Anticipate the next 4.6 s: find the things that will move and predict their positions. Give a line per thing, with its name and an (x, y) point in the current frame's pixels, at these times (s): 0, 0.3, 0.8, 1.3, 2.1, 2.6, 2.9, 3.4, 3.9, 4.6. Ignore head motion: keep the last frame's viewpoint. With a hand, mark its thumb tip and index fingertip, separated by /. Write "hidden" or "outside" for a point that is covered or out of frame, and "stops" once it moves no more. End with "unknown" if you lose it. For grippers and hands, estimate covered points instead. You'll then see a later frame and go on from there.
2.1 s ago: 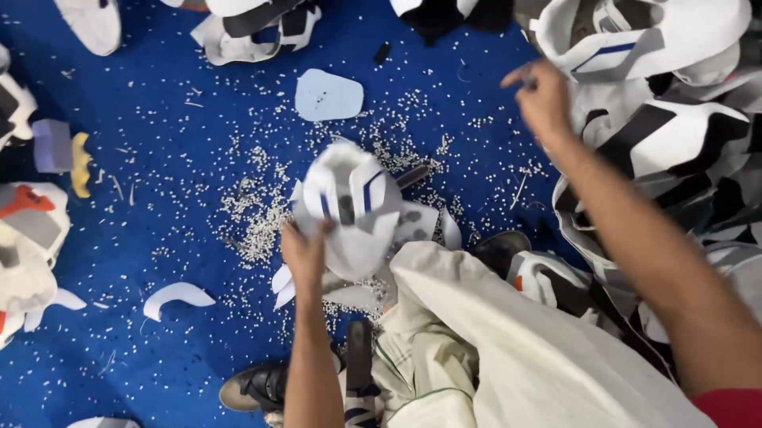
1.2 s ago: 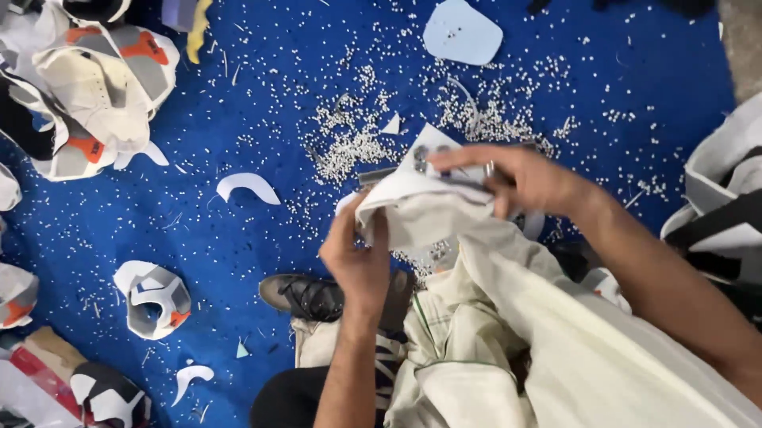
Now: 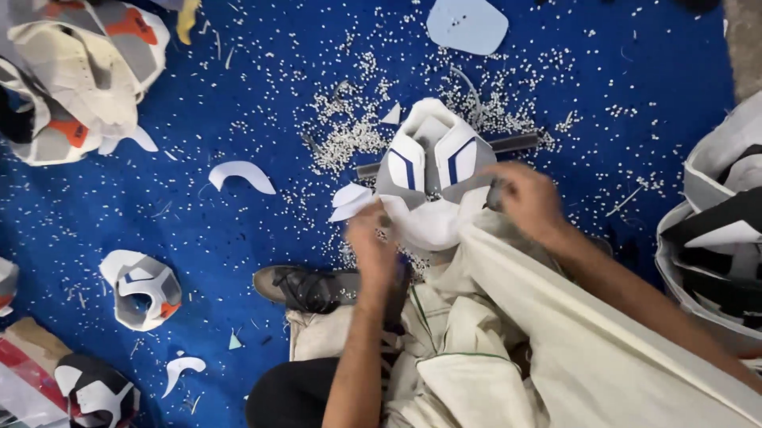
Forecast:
flat metal striking bar with wrapped handle: (394, 321) (394, 321) (392, 308) (372, 275) (369, 263) (416, 235) (411, 276) (428, 218) (415, 264) (426, 206)
small metal hole punch: (494, 193) (540, 171) (452, 167) (446, 177) (448, 158) (459, 158) (450, 172) (451, 164) (452, 155) (435, 171)
left hand: (405, 223)/(397, 208) (405, 210)/(375, 183) (405, 349)/(370, 309) (397, 339)/(359, 299) (428, 303)/(388, 289) (443, 275)/(419, 271) (439, 272)/(411, 263) (440, 255)/(415, 249) (439, 268)/(411, 258) (436, 258)/(413, 244)
right hand: (499, 198)/(481, 177) (539, 177)/(527, 160) (447, 172)/(445, 173) (445, 185)/(439, 180) (446, 163)/(443, 167) (447, 161)/(444, 167) (450, 175)/(437, 167) (448, 163)/(437, 155) (449, 152)/(438, 149) (448, 139)/(443, 134)

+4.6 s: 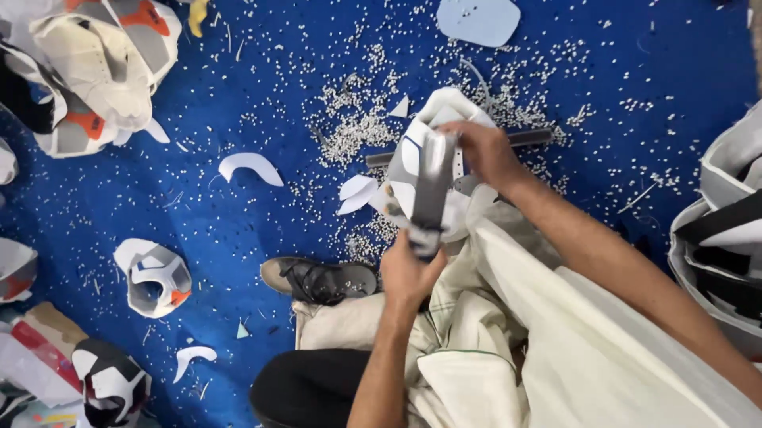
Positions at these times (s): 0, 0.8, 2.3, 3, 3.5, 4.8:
white and grey shoe upper with blue stripes: (732, 157) (732, 157) (732, 157) (732, 157) (732, 157) (669, 93)
flat metal striking bar with wrapped handle: (431, 200) (350, 390) (407, 226) (372, 320) (341, 365) (408, 313)
small metal hole punch: (441, 164) (423, 181) (434, 149) (429, 132) (432, 118) hidden
left hand: (441, 251)/(418, 238) (416, 335)/(386, 316) (429, 265)/(404, 260) (427, 269)/(393, 254) (410, 290)/(372, 280) (385, 183)/(387, 171)
right hand: (454, 132)/(449, 128) (421, 189)/(408, 180) (427, 155)/(419, 152) (427, 136)/(419, 139) (427, 122)/(422, 126) (616, 165)/(607, 141)

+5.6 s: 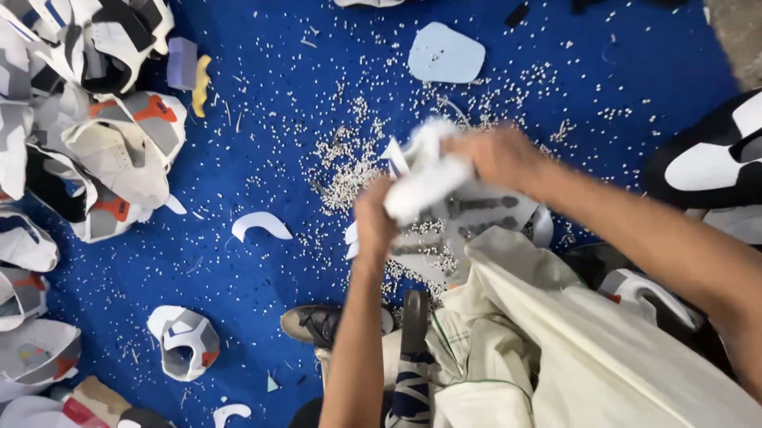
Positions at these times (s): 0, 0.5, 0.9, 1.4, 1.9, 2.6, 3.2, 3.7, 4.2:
white and grey shoe upper with blue stripes: (426, 172) (432, 201) stops
flat metal striking bar with wrapped handle: (413, 354) (413, 354) (412, 336) (382, 327) (416, 277) (418, 275) (412, 274) (419, 270) (413, 269)
small metal hole punch: hidden hidden (446, 187) (441, 204) hidden hidden (451, 189) (452, 168) (450, 159)
left hand: (405, 202)/(403, 177) (448, 269)/(450, 244) (439, 369)/(408, 331) (417, 373)/(377, 339) (451, 316)/(426, 307) (455, 311)/(430, 296) (450, 302)/(426, 295) (454, 301)/(429, 292) (448, 296)/(423, 288)
right hand: (459, 159)/(440, 149) (486, 217)/(464, 204) (442, 196)/(442, 196) (442, 212)/(437, 212) (448, 217)/(436, 211) (452, 211)/(435, 205) (444, 192)/(440, 195) (445, 173)/(436, 176) (445, 159)/(437, 161)

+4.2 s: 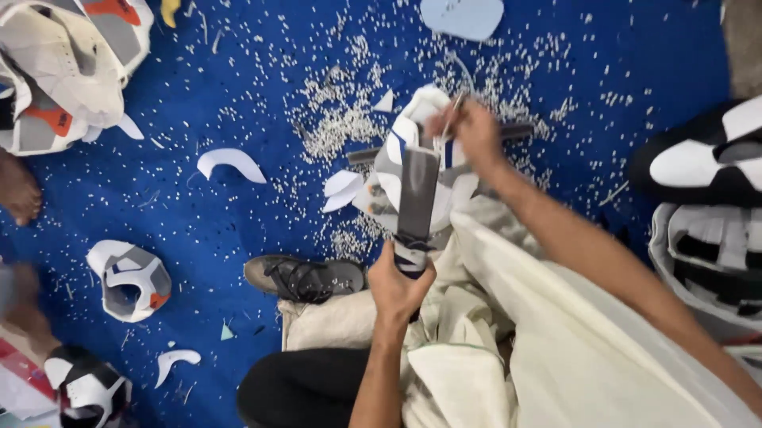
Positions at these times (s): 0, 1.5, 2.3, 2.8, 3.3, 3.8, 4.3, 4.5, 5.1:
white and grey shoe upper with blue stripes: (426, 159) (426, 159) (426, 159) (426, 159) (426, 159) (426, 159) (426, 159) (426, 159) (443, 119)
black and white shoe upper: (702, 155) (702, 155) (702, 155) (702, 155) (702, 155) (702, 155) (702, 155) (702, 155) outside
flat metal striking bar with wrapped handle: (416, 214) (394, 225) (389, 223) (399, 215) (399, 208) (394, 198) (352, 278) (382, 233) (382, 304)
small metal hole punch: (452, 117) hidden (418, 153) hidden hidden hidden (406, 134) (439, 109) (695, 162)
left hand: (431, 257)/(406, 246) (412, 276)/(389, 268) (411, 263)/(386, 255) (414, 258)/(391, 252) (416, 249)/(392, 242) (414, 242)/(391, 232) (403, 253)/(368, 236) (403, 283)/(377, 274) (383, 143)/(381, 134)
right hand: (447, 117)/(439, 118) (411, 174)/(398, 165) (410, 158)/(405, 157) (410, 154)/(403, 150) (412, 146)/(404, 144) (412, 140)/(399, 134) (399, 135)/(399, 127) (437, 113)/(430, 113) (678, 157)/(684, 144)

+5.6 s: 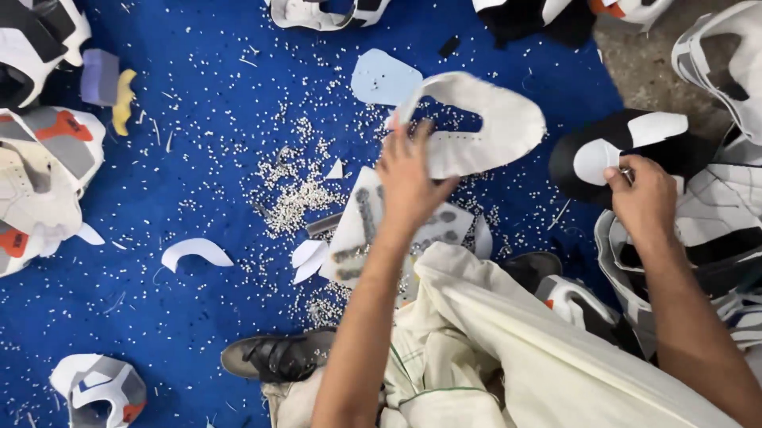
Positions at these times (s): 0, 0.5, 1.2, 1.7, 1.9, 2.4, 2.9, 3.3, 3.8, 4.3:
white and grey shoe upper with blue stripes: (470, 124) (291, 87) hidden hidden hidden hidden hidden hidden hidden hidden
black and white shoe upper: (625, 152) (598, 148) (369, 260) (376, 223) stops
flat metal striking bar with wrapped handle: (365, 366) (365, 366) (365, 366) (365, 366) (365, 366) (360, 364) (354, 363) (292, 374) (352, 303) (371, 314)
small metal hole punch: (626, 175) (613, 170) hidden hidden hidden (420, 198) (390, 217) (386, 222) (390, 194) (388, 234)
left hand: (450, 178)/(424, 122) (268, 130)/(268, 122) (345, 248)/(336, 231) (365, 273)/(372, 249) (383, 278)/(388, 255) (392, 329)/(379, 300) (379, 405)/(342, 373) (362, 398)/(301, 370) (390, 341)/(368, 337) (399, 330)/(370, 321)
right hand: (606, 171)/(620, 168) (590, 168)/(591, 163) (407, 263)/(371, 214) (415, 234)/(392, 214) (433, 259)/(400, 237) (410, 204)/(403, 195) (386, 217)/(382, 221) (389, 228)/(379, 229) (386, 198)/(384, 205) (389, 231)/(377, 228)

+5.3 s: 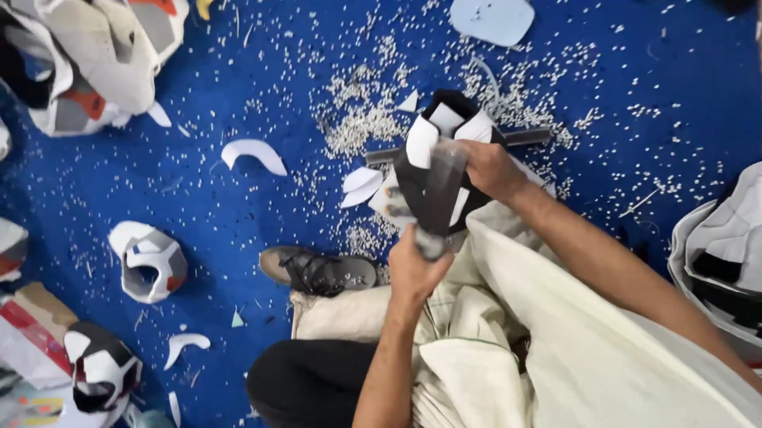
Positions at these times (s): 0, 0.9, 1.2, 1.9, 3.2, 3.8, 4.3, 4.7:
flat metal striking bar with wrapped handle: (439, 202) (369, 299) (429, 205) (341, 383) (418, 205) (408, 206) (403, 204) (401, 220)
small metal hole punch: hidden (471, 107) (483, 103) (429, 158) hidden (439, 132) (439, 120) (428, 133)
left hand: (444, 248)/(422, 241) (444, 261)/(408, 245) (445, 251)/(422, 238) (415, 313)/(378, 302) (429, 257)/(406, 243) (427, 249)/(404, 239) (426, 246)/(403, 236) (421, 244)/(401, 228)
right hand: (456, 148)/(446, 147) (466, 108)/(461, 115) (476, 106)/(470, 104) (425, 167)/(416, 163) (429, 162)/(422, 155) (434, 138)/(428, 139) (429, 126)/(425, 127) (423, 132)/(423, 123)

